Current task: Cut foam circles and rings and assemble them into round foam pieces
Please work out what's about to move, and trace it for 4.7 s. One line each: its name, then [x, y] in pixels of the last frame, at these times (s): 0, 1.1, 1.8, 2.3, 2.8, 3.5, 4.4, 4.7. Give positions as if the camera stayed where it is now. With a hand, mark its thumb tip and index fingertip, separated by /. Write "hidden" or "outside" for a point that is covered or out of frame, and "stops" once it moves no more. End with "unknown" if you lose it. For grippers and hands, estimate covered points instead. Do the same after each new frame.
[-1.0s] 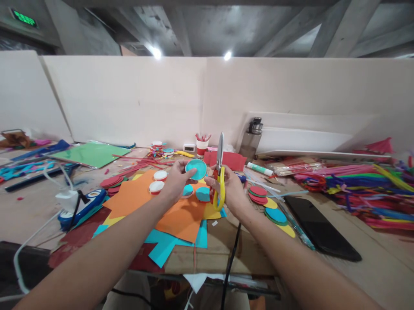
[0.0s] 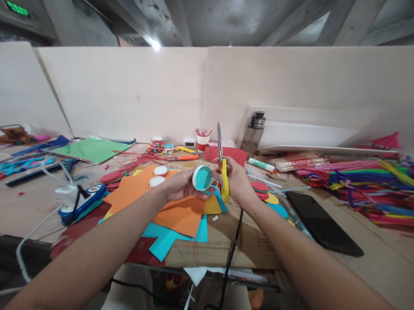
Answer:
scissors with yellow and red handles: [223, 165] [213, 171] [215, 168] [217, 167] [211, 175] [209, 178] [206, 182] [206, 180]
paper cup with teal foam circle: [202, 178] [197, 165] [195, 164] [188, 162] [188, 159] [188, 159] [192, 162] [192, 161]
left hand: [204, 166]/[214, 176] [194, 161]/[205, 151] [189, 159]/[200, 153] [176, 148]/[194, 146] [176, 148]/[189, 145] [178, 149]/[191, 145] [182, 149]/[197, 149] [181, 149]/[198, 148]
right hand: [210, 174]/[213, 161] [196, 179]/[204, 164] [198, 174]/[207, 165] [206, 168]/[210, 163] [201, 176]/[201, 175] [199, 179]/[201, 181] [199, 183]/[199, 184] [199, 183]/[199, 184]

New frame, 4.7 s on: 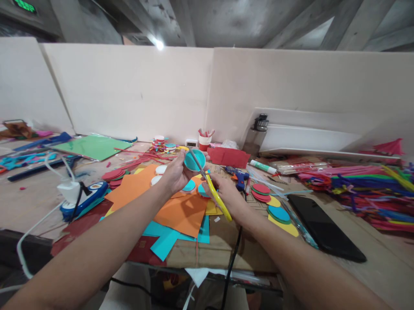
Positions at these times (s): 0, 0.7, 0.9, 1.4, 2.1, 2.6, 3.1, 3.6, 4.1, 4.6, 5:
scissors with yellow and red handles: [208, 181] [209, 181] [209, 181] [208, 181] [209, 181] [208, 181] [212, 182] [212, 183] [212, 184] [213, 184] [217, 184]
left hand: [185, 148]/[201, 148] [184, 148]/[200, 148] [185, 149]/[199, 148] [184, 149]/[200, 150] [185, 149]/[200, 150] [186, 149]/[200, 149] [186, 147]/[197, 144] [189, 149]/[197, 146] [189, 151]/[196, 147] [190, 153]/[197, 147] [185, 149]/[193, 144]
right hand: [201, 184]/[201, 184] [201, 184]/[201, 184] [203, 184]/[201, 184] [202, 184]/[200, 182] [202, 184]/[202, 183] [202, 184]/[202, 184] [203, 185]/[202, 187] [202, 185]/[203, 191] [203, 187]/[202, 191] [204, 187]/[208, 194] [209, 184]/[213, 198]

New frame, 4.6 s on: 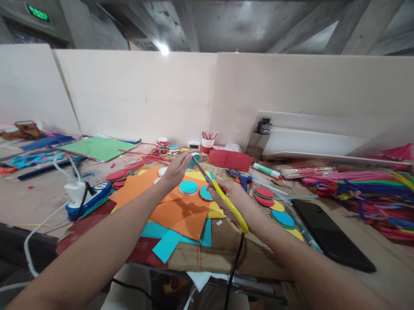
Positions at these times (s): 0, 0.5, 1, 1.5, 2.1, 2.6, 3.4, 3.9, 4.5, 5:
scissors with yellow and red handles: [215, 187] [220, 187] [220, 189] [220, 188] [221, 188] [225, 182] [221, 181] stops
paper cup with teal foam circle: [193, 161] [191, 160] [191, 161] [192, 161] [193, 161] [186, 160] [184, 163] stops
left hand: [193, 156]/[200, 150] [188, 152]/[196, 147] [190, 154]/[199, 149] [190, 155]/[199, 150] [193, 157]/[200, 150] [190, 155]/[190, 154] [191, 156]/[190, 158] [191, 158]/[189, 160] [193, 160]/[190, 160] [193, 158]/[192, 159]
right hand: [206, 190]/[211, 197] [211, 186]/[215, 201] [212, 185]/[214, 201] [212, 185]/[214, 200] [214, 183]/[213, 198] [215, 183]/[214, 189] [225, 184]/[218, 171] stops

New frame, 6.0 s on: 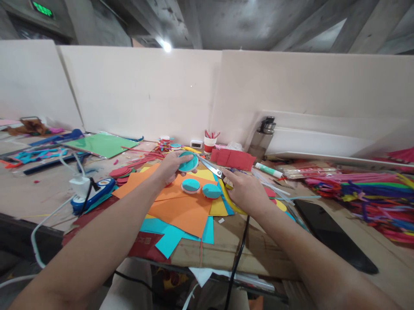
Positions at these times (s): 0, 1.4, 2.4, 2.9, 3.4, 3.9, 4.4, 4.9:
scissors with yellow and red handles: [222, 178] [226, 181] [230, 186] [228, 183] [221, 181] [235, 174] [229, 176] [231, 175]
paper cup with teal foam circle: [188, 163] [199, 164] [199, 164] [199, 164] [199, 164] [210, 153] [202, 157] [200, 155]
white lid ornament with red and teal foam spikes: [165, 141] [165, 141] [168, 140] [162, 134] [146, 170] [138, 164] stops
left hand: [196, 156]/[197, 158] [193, 152]/[194, 160] [173, 146]/[164, 135] [168, 139]/[156, 131] [157, 166]/[146, 157] [207, 137]/[210, 144] [212, 152]/[206, 151] [211, 150]/[204, 149]
right hand: [229, 182]/[221, 171] [231, 184]/[224, 176] [233, 187]/[228, 181] [234, 185]/[227, 179] [227, 187]/[222, 179] [239, 179]/[233, 172] [234, 181]/[227, 173] [237, 179]/[230, 173]

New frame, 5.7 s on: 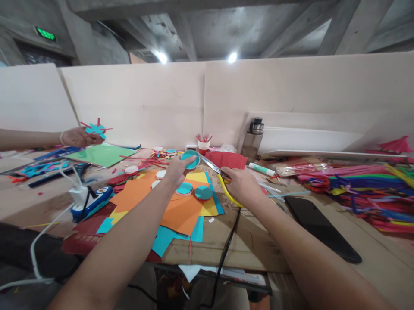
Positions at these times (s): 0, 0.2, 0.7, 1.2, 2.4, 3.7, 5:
scissors with yellow and red handles: [221, 175] [221, 174] [221, 174] [222, 172] [221, 172] hidden [224, 186]
paper cup with teal foam circle: [190, 160] [191, 160] [191, 160] [190, 160] [191, 160] [201, 167] [197, 163]
left hand: [199, 156]/[194, 156] [198, 156]/[194, 156] [197, 154]/[193, 156] [196, 154]/[193, 155] [196, 154]/[193, 156] [206, 163]/[201, 161] [202, 163]/[202, 161]

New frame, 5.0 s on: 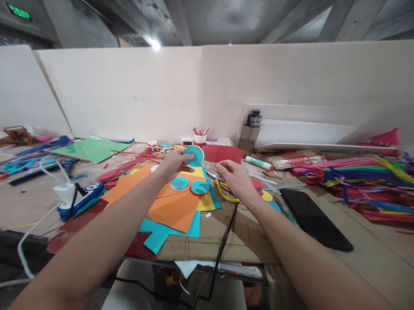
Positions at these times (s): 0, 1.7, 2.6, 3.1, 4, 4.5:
paper cup with teal foam circle: [193, 157] [180, 160] [198, 173] [198, 171] [183, 162] [182, 163]
left hand: [198, 157]/[198, 155] [184, 157]/[185, 156] [201, 167]/[204, 167] [192, 154]/[209, 165] [172, 146]/[192, 154] [171, 147]/[191, 153]

